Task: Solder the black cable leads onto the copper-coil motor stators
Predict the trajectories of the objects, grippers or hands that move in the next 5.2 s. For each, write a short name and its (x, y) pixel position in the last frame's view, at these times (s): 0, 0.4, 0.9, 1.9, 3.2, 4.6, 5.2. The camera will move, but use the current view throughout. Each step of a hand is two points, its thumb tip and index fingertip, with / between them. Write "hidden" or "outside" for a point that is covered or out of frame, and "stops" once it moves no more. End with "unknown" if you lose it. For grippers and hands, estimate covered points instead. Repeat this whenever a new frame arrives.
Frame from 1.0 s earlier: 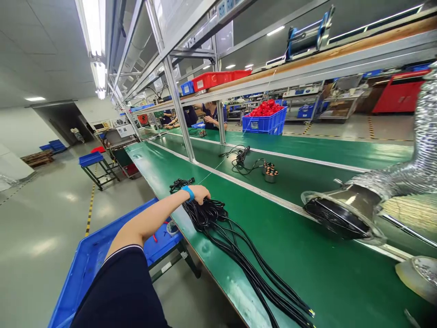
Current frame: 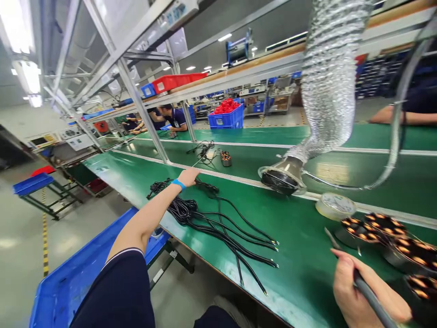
grey soldering iron: (362, 284) (370, 299) (370, 300) (372, 305) (293, 240) hidden hidden
copper-coil motor stator: (355, 233) (355, 233) (355, 233) (355, 233) (355, 233) (295, 223) (299, 227)
thin solder wire: (182, 162) (182, 162) (182, 162) (182, 162) (182, 162) (224, 156) (230, 157)
left hand: (196, 182)/(201, 175) (219, 217)/(217, 217) (223, 241)/(222, 236) (234, 251)/(235, 249) (273, 211)/(271, 219) (289, 220)/(284, 214) (288, 218)/(285, 214)
right hand: (347, 260)/(338, 253) (347, 262)/(336, 256) (348, 262)/(336, 257) (349, 265)/(337, 259) (297, 241)/(285, 221) unknown

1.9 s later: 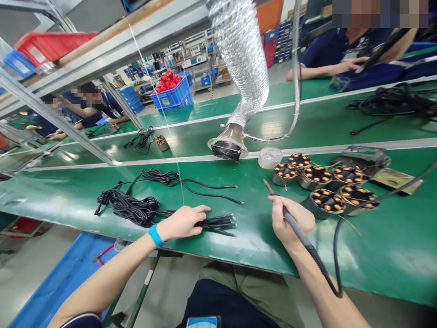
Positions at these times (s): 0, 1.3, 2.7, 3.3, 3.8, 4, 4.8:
grey soldering iron: (292, 223) (242, 197) hidden hidden (260, 192) (256, 195) (252, 198)
copper-coil motor stator: (284, 174) (284, 174) (246, 180) (250, 182) (249, 183) (242, 188) (239, 190)
thin solder wire: (178, 171) (178, 171) (187, 135) (190, 135) (185, 137) (183, 138) (192, 143)
left hand: (199, 228)/(200, 225) (224, 178)/(225, 185) (237, 181)/(235, 176) (237, 180)/(236, 176) (225, 182)/(228, 185) (224, 178)/(225, 186) (224, 181)/(221, 190)
right hand: (277, 201)/(271, 199) (245, 197)/(233, 184) unknown

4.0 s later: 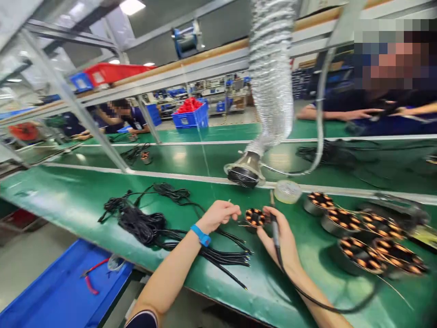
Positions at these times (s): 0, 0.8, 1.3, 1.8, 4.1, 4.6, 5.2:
grey soldering iron: (276, 232) (271, 235) (271, 233) (270, 230) hidden hidden (251, 221)
thin solder wire: (206, 159) (213, 165) (211, 170) (213, 171) (202, 158) (205, 162) (207, 166)
left hand: (243, 207)/(241, 215) (242, 210)/(237, 219) (244, 216)/(240, 221) (247, 217)/(240, 229) (233, 214)/(235, 208) (241, 230)/(239, 223) (241, 218)/(238, 219)

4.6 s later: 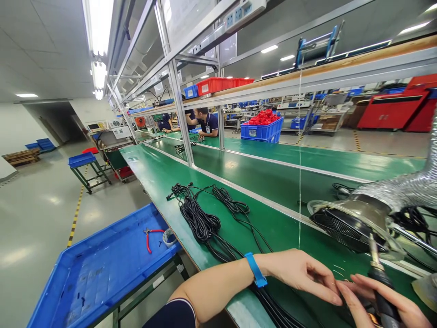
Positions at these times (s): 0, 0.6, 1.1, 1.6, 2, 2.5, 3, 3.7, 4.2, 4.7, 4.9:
grey soldering iron: hidden (376, 320) outside outside outside outside outside outside (372, 308) (374, 318) (369, 319)
copper-coil motor stator: hidden hidden (372, 311) (383, 317) (383, 317) (383, 317) (383, 317) (373, 314) hidden hidden hidden
thin solder wire: (300, 191) (296, 197) (301, 199) (296, 198) (295, 198) (295, 199) (294, 199) (300, 201) (294, 200) (296, 204) (295, 204)
left hand: (351, 321)/(335, 300) (346, 297)/(333, 293) (337, 277)/(334, 280) (334, 270)/(330, 273) (336, 270)/(332, 273) (335, 270)/(332, 274) (334, 270)/(332, 273) (340, 276)/(336, 279) (334, 276)/(337, 276) (331, 280)/(331, 282) (332, 279)/(332, 284)

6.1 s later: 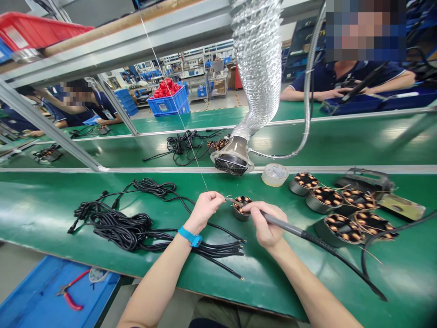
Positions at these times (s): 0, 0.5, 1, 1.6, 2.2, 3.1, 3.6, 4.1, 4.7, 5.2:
grey soldering iron: (275, 220) (281, 216) (277, 214) (285, 217) (265, 216) (243, 211) (243, 216) (293, 237) (292, 242) (288, 238)
left hand: (225, 200)/(224, 203) (225, 200)/(225, 203) (225, 200)/(225, 203) (225, 199)/(225, 203) (226, 199)/(225, 203) (230, 200)/(228, 205) (229, 201)/(226, 207) (230, 205)/(226, 210) stops
right hand: (253, 206)/(244, 212) (257, 203)/(247, 207) (255, 203)/(245, 208) (261, 202)/(251, 205) (249, 202)/(241, 198) (233, 202)/(225, 192) (234, 204)/(227, 195) (268, 215)/(256, 218) (267, 221)/(256, 228) (263, 219)/(253, 226)

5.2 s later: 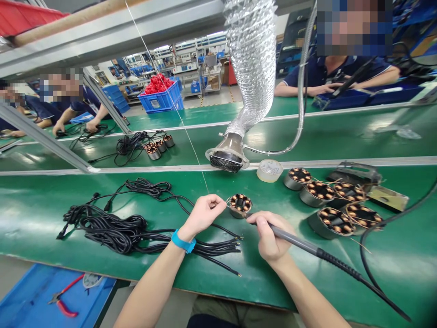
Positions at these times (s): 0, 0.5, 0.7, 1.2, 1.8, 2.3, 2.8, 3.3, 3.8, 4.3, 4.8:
grey soldering iron: (283, 234) (284, 233) (290, 233) (287, 232) (291, 235) (296, 238) (294, 239) (293, 240) (297, 246) (288, 247) (258, 234)
right hand: (259, 217)/(249, 224) (258, 214)/(248, 221) (263, 214)/(251, 219) (260, 215)/(249, 221) (264, 216)/(251, 220) (266, 217)/(252, 220) (268, 217)/(253, 219) (267, 218)/(253, 219) (273, 221)/(255, 223) (272, 225)/(254, 225) (245, 216)/(240, 206)

